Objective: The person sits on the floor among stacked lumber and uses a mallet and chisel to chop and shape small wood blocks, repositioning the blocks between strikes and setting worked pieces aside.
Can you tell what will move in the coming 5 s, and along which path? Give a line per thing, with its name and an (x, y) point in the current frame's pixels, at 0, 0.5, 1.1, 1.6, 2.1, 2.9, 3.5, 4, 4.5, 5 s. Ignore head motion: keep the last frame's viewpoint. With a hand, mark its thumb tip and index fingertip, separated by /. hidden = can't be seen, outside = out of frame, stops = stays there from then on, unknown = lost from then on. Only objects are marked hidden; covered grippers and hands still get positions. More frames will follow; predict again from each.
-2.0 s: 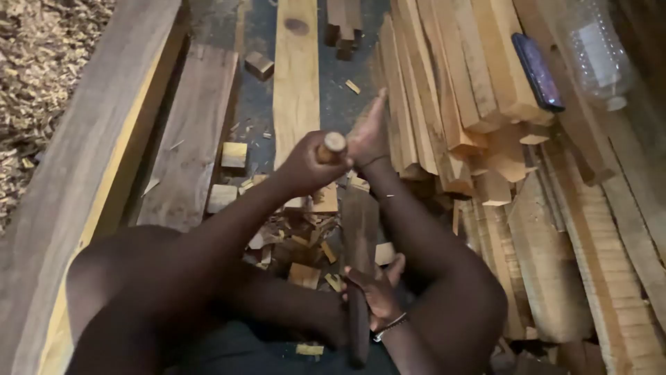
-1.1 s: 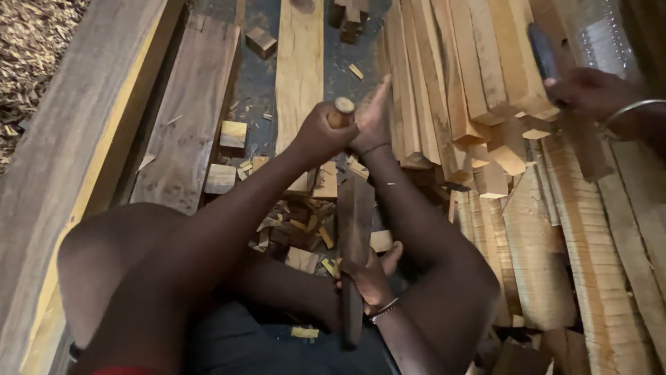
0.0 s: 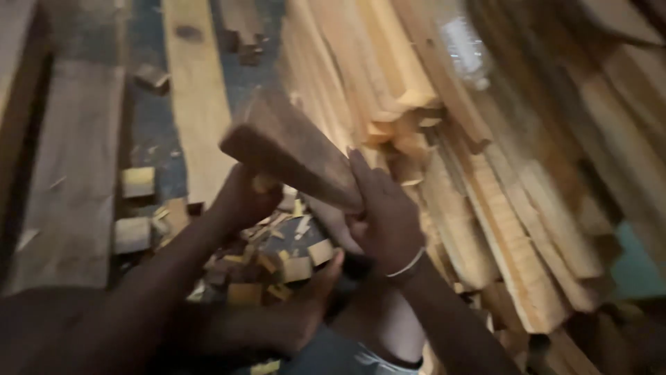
dark wooden mallet: (307, 161) (294, 154) (336, 150) (330, 137) (292, 176) (291, 165) (335, 130) (300, 153) (292, 174) (291, 174)
wooden-handled chisel: (260, 185) (248, 179) (253, 182) (260, 181) hidden hidden (255, 175) (256, 174) (251, 174) (245, 174)
left hand: (279, 185)/(276, 180) (276, 180)/(273, 167) (275, 185)/(274, 173) (275, 177)/(267, 180) (273, 178)/(271, 170) (272, 176)/(268, 158) (275, 179)/(270, 175) (279, 178)/(271, 174) (273, 182)/(274, 169) (261, 195)/(264, 187)
right hand: (352, 202)/(353, 149) (331, 211)/(347, 150) (331, 203)/(367, 151) (329, 190)/(356, 149) (335, 203)/(331, 166) (329, 183)/(331, 164) (314, 207)/(334, 176) (313, 199)/(334, 169) (320, 206)/(328, 175) (331, 208)/(333, 177)

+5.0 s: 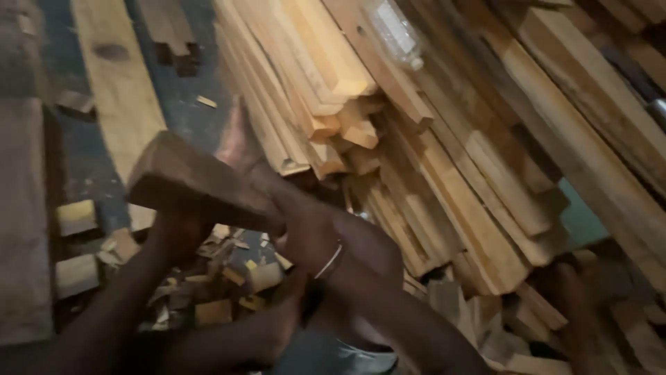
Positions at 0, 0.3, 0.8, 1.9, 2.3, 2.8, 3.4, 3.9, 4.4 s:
dark wooden mallet: (213, 191) (237, 193) (238, 256) (230, 279) (230, 279) (230, 279) (230, 279) (230, 279) (250, 259)
wooden-handled chisel: (179, 200) (173, 202) (152, 201) hidden hidden hidden hidden (175, 190) (129, 198)
left hand: (208, 217)/(210, 208) (200, 198)/(201, 188) (187, 192)/(170, 203) (197, 208)/(202, 188) (224, 215)/(226, 195) (230, 219)/(229, 199) (222, 213)/(224, 201) (212, 203)/(204, 187) (162, 199)/(140, 193)
right hand: (269, 214)/(261, 183) (258, 239)/(269, 194) (235, 298)/(236, 263) (105, 223)/(153, 213) (124, 214)/(158, 201) (134, 209)/(160, 196) (133, 214)/(159, 197) (149, 224)/(147, 181) (197, 146)/(216, 114)

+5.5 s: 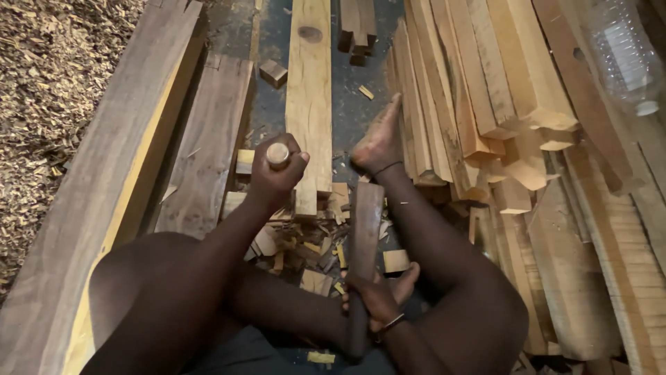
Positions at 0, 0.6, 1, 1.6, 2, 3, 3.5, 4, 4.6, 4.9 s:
dark wooden mallet: (363, 255) (364, 256) (362, 254) (362, 255) (368, 248) (347, 92) (370, 68) (430, 74) (332, 151) (537, 59)
wooden-handled chisel: (278, 161) (276, 161) (279, 156) (291, 155) (281, 151) (284, 155) (284, 154) (288, 154) (292, 159) (293, 162)
left hand: (304, 154)/(293, 164) (305, 154)/(295, 166) (309, 150)/(298, 161) (318, 152)/(306, 164) (311, 152)/(302, 154) (309, 154)/(299, 159) (308, 153)/(296, 163) (311, 155)/(299, 162) (313, 158)/(305, 163) (314, 162)/(303, 167)
right hand: (399, 100)/(387, 105) (345, 274)/(351, 271) (344, 274)/(349, 270) (344, 277)/(349, 269) (348, 275)/(361, 261) (346, 181)/(389, 121) (351, 147)/(387, 101) (381, 138)/(409, 107) (388, 173)/(379, 136) (417, 114)/(437, 119)

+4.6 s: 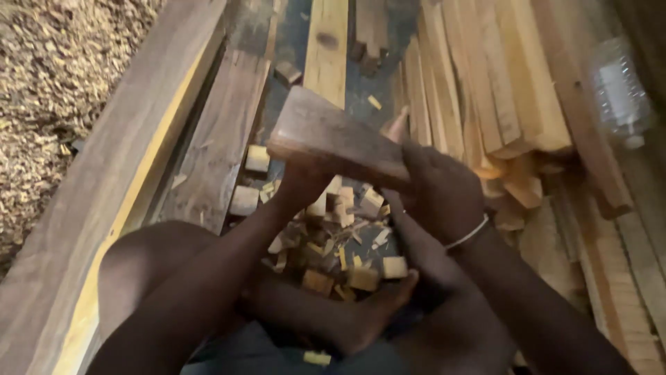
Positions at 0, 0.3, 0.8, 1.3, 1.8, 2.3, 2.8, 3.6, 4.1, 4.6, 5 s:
dark wooden mallet: (359, 151) (559, 85) (558, 93) (419, 90) (354, 150) (420, 81) (539, 131) (344, 152) (337, 157) (357, 154) (357, 239)
wooden-handled chisel: (318, 156) (319, 159) (324, 162) (317, 160) (315, 159) (314, 159) (314, 158) hidden hidden (300, 159) (261, 152)
left hand: (339, 156)/(331, 160) (339, 160)/(328, 164) (343, 166)/(333, 168) (335, 167)/(330, 164) (334, 167)/(333, 163) (330, 165)/(324, 166) (332, 164)/(326, 164) (326, 165)/(324, 162) (327, 170)/(328, 164) (319, 160)/(314, 157) (279, 140)/(276, 151)
right hand: (409, 175)/(405, 140) (449, 122)/(467, 128) (459, 124)/(480, 114) (398, 164)/(433, 131) (380, 182)/(389, 161) (402, 145)/(413, 140) (599, 92)/(572, 78) (390, 166)/(391, 153) (385, 174)/(391, 164) (358, 202)/(370, 172) (371, 143)/(396, 118)

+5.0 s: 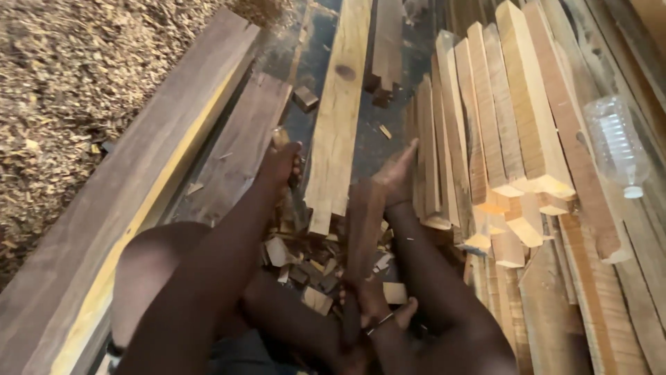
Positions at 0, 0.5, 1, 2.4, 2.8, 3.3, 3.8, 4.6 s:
dark wooden mallet: (360, 250) (360, 248) (359, 246) (361, 245) (428, 219) (401, 161) (447, 156) (459, 121)
wooden-handled chisel: (282, 154) (318, 165) (320, 190) (320, 194) (322, 188) (325, 180) (323, 152) (328, 154)
left hand: (300, 145)/(297, 154) (340, 171)/(328, 175) (345, 189)/(333, 193) (347, 193)/(335, 197) (348, 190)/(338, 193) (346, 185)/(340, 183) (344, 155)/(336, 156) (350, 160)/(340, 160)
right hand: (387, 160)/(413, 139) (380, 148)/(419, 135) (391, 158)/(431, 135) (341, 265)/(347, 261) (383, 249)/(386, 243) (418, 223)/(432, 198) (412, 217)/(434, 202) (415, 200)/(440, 179)

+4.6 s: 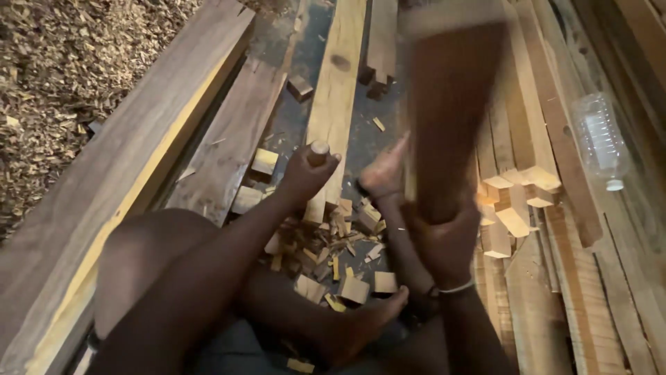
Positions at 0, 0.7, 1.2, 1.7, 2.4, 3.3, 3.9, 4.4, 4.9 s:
dark wooden mallet: (447, 125) (562, 172) (483, 92) (452, 81) (342, 170) (353, 170) (367, 215) (362, 245) (354, 241)
wooden-handled chisel: (316, 155) (298, 139) (319, 154) (323, 158) hidden hidden (320, 164) (324, 157) (318, 162)
left hand: (339, 161)/(329, 162) (318, 141)/(315, 140) (338, 155)/(329, 156) (341, 162)/(332, 159) (338, 177)/(338, 165) (336, 180)/(335, 172) (338, 167)/(332, 166) (348, 160)/(333, 167) (338, 166)/(327, 166)
right hand: (402, 204)/(428, 183) (477, 199)/(509, 168) (406, 168)/(418, 168) (398, 162)/(429, 147) (379, 206)/(385, 188) (384, 221)/(398, 194) (349, 257)/(373, 238) (340, 269)/(355, 250) (343, 251)/(366, 235)

